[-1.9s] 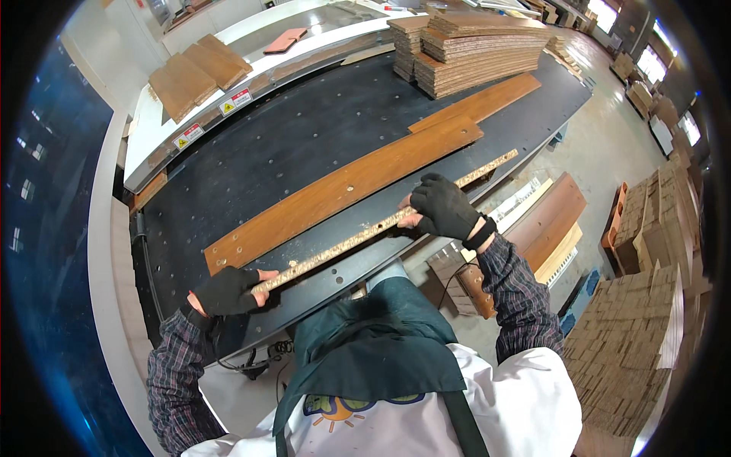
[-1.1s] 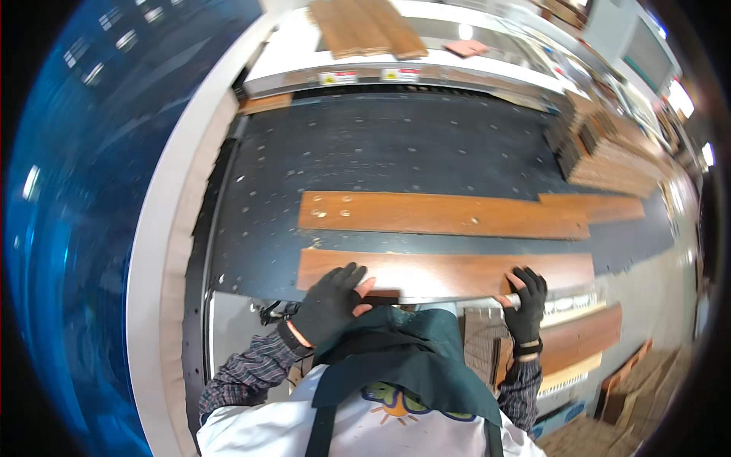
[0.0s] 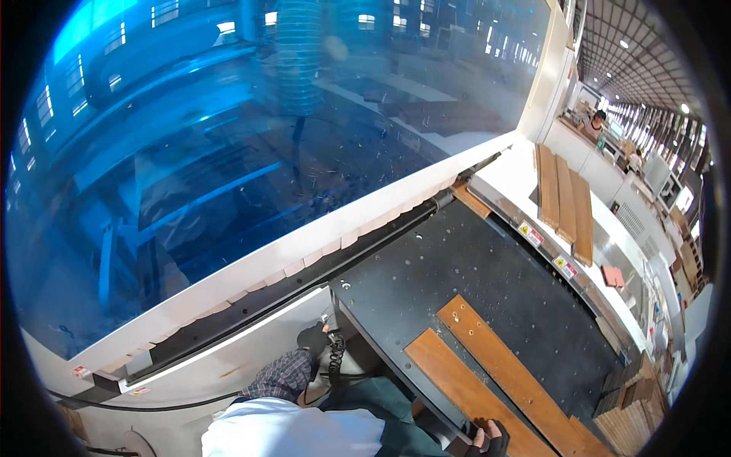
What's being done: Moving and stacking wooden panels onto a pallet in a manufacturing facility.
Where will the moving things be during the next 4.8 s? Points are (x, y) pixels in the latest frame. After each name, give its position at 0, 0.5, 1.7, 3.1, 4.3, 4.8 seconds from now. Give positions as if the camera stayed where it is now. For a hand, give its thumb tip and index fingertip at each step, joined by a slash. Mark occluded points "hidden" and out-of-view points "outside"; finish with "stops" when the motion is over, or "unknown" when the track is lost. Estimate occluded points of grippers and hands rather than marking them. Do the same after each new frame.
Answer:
long brown drilled wooden panel: (474, 400) (474, 400) (474, 400) (493, 416) stops
long brown drilled wooden panel: (514, 380) (514, 380) (514, 380) (521, 394) (527, 398) (527, 398)
black air blow gun: (329, 335) (333, 363) outside outside (483, 428) (462, 399)
left hand: (326, 325)/(322, 329) (334, 368)/(327, 363) (434, 375)/(488, 343) (430, 390)/(485, 356) (431, 365)/(472, 309) (418, 350)/(462, 303)
right hand: (485, 431)/(493, 422) (438, 423)/(448, 410) outside outside (473, 435)/(469, 423) (444, 412)/(435, 424)

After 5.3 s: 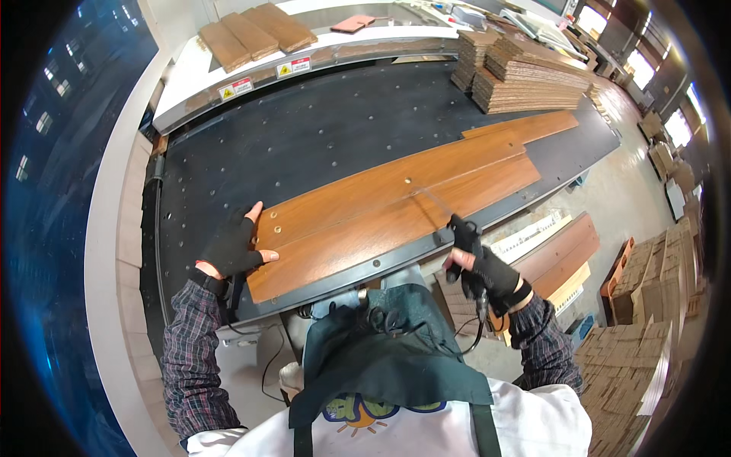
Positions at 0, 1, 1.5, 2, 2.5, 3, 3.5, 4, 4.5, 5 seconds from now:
long brown drilled wooden panel: (400, 226) (400, 226) (400, 226) (400, 226) (414, 225) (398, 203) (429, 203) (414, 217) (393, 231) (393, 231)
long brown drilled wooden panel: (394, 184) (412, 169) (408, 170) (423, 155) (435, 151) stops
black air blow gun: (461, 233) (455, 244) (454, 264) (468, 237) (491, 274) (457, 298) (528, 252) (491, 254) (263, 366) (249, 358)
left hand: (276, 260)/(259, 203) (362, 196)/(351, 174) (320, 212)/(318, 164) (370, 184)/(362, 135) (349, 295)/(366, 236) (322, 221)/(327, 207) (335, 247)/(347, 230) (354, 274)/(380, 244) (295, 358)/(289, 350) (264, 362)/(259, 359)
right hand: (447, 262)/(441, 271) (446, 261)/(436, 267) (445, 279)/(436, 281) (447, 259)/(433, 262) (479, 287)/(468, 287) (444, 307)/(439, 308) (504, 258)/(490, 263) (468, 266)/(450, 252) (307, 367)/(286, 309) (351, 338)/(337, 308)

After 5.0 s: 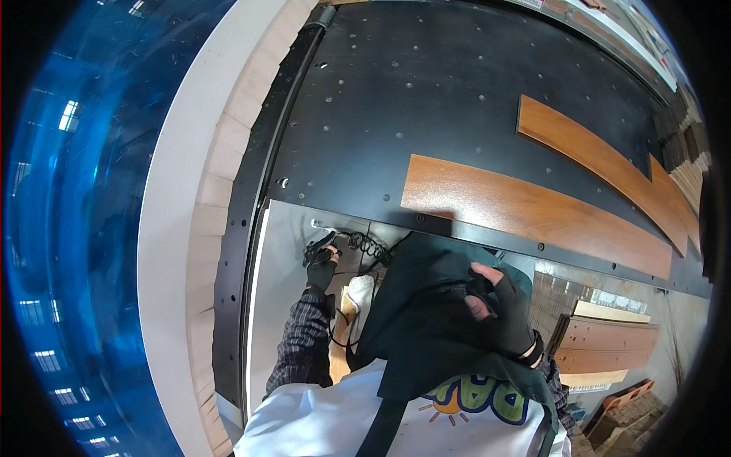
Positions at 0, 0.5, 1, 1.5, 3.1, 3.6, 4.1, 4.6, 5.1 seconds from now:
long brown drilled wooden panel: (548, 216) (548, 216) (548, 216) (569, 240) (594, 353) (605, 354) (611, 362) stops
long brown drilled wooden panel: (611, 166) (611, 166) (611, 166) (611, 166) (611, 166) (612, 164) (617, 239) (602, 326) (601, 321)
black air blow gun: (319, 249) (311, 244) (338, 230) hidden hidden hidden hidden hidden hidden
left hand: (331, 259)/(329, 255) (337, 242)/(336, 240) (368, 262)/(363, 255) (418, 260)/(459, 212) (498, 295)/(511, 281) (535, 144)/(553, 97) (537, 277)/(548, 232) (544, 340)/(548, 319) (558, 312)/(564, 302)
right hand: (465, 304)/(476, 267) (488, 301)/(495, 278) (505, 306)/(513, 286) (514, 296)/(514, 279) (579, 353)/(578, 359) (580, 351)/(588, 355) (598, 287)/(590, 269) (609, 349)/(610, 335) (598, 345)/(600, 349)

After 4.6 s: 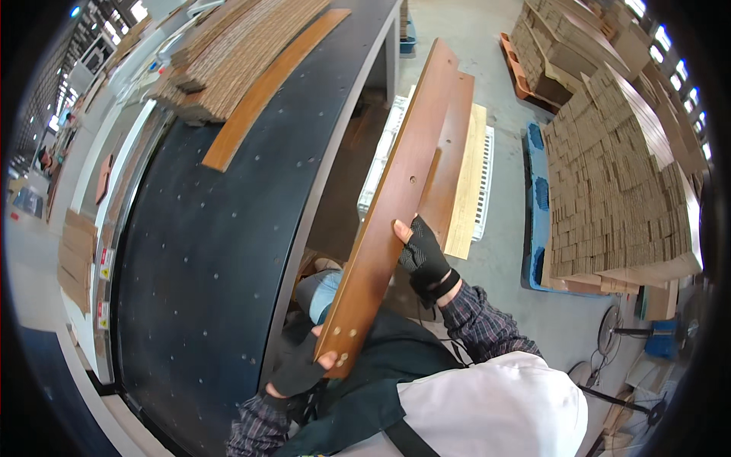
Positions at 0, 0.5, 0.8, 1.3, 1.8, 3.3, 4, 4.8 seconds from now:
long brown drilled wooden panel: (453, 154) (453, 154) (450, 154) (445, 107) stops
long brown drilled wooden panel: (394, 200) (411, 171) (414, 168) (423, 156) (420, 153) (420, 103) stops
long plain brown wooden panel: (268, 82) (268, 82) (268, 82) (268, 82) (268, 82) (268, 78) (286, 130) (174, 17)
left hand: (342, 355)/(341, 325) (367, 270)/(364, 255) (368, 248)/(367, 237) (395, 260)/(376, 219) (388, 271)/(376, 224) (242, 169)/(209, 151) (274, 277)/(296, 246) (172, 120)/(156, 81)
right hand: (398, 222)/(390, 209) (427, 188)/(437, 177) (438, 194)/(461, 175) (442, 198)/(460, 174) (443, 192)/(459, 171) (293, 199)/(293, 157) (292, 145)/(289, 157) (190, 70)/(202, 48)

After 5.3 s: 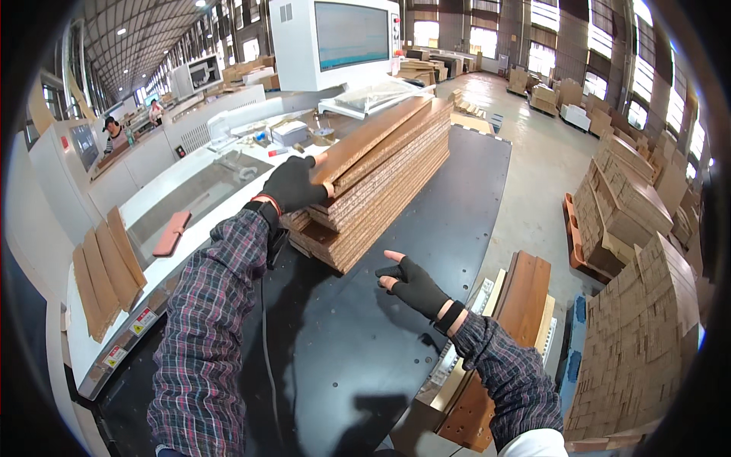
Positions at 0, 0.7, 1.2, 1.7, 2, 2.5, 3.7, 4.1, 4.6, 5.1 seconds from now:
long plain brown wooden panel: (368, 137) (325, 150) (325, 151) (329, 156) stops
tall stack of brown wooden panels: (383, 189) (383, 189) (383, 189) (373, 190) (373, 193) (384, 195) (358, 239) (327, 260) (328, 273) (334, 266)
left hand: (327, 192)/(320, 156) (259, 203)/(244, 191) (266, 176)/(268, 169) (328, 269)/(325, 256) (332, 269)/(317, 254) (316, 244)/(326, 244) (257, 315)/(281, 306) (189, 307)/(208, 287) (204, 299)/(215, 274) (304, 381)/(254, 355)
right hand: (383, 280)/(386, 253) (362, 222)/(377, 193) (376, 254)/(383, 240) (383, 239)/(386, 236) (390, 224)/(381, 225) (396, 227)/(385, 225) (337, 316)/(350, 307) (304, 308)/(340, 281) (299, 295)/(329, 266) (335, 334)/(333, 318)

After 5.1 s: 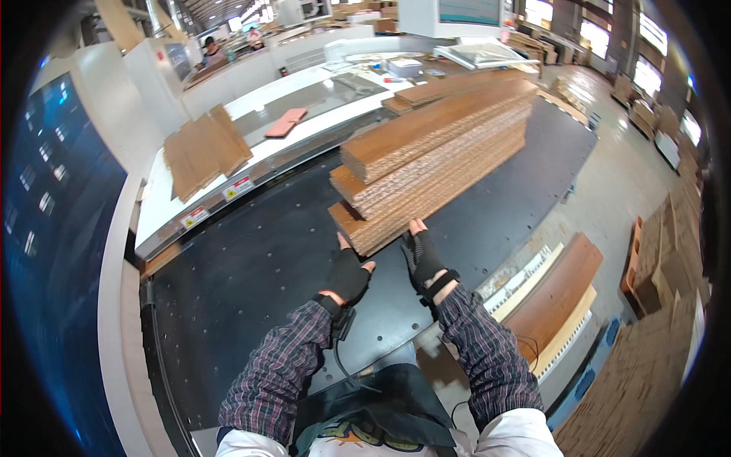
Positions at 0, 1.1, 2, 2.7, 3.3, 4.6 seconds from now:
tall stack of brown wooden panels: (434, 162) (400, 160) stops
long brown drilled wooden panel: hidden (253, 187) (303, 192) (298, 333) (352, 311) (342, 276)
left hand: (373, 264)/(337, 231) (197, 255)/(193, 252) (234, 260)/(212, 230) outside/(243, 445) outside/(256, 447) (247, 306)/(221, 238)
right hand: (415, 228)/(415, 219) (416, 245)/(407, 235) (421, 250)/(416, 241) (303, 405)/(298, 405) (302, 430)/(298, 413) (401, 295)/(409, 275)

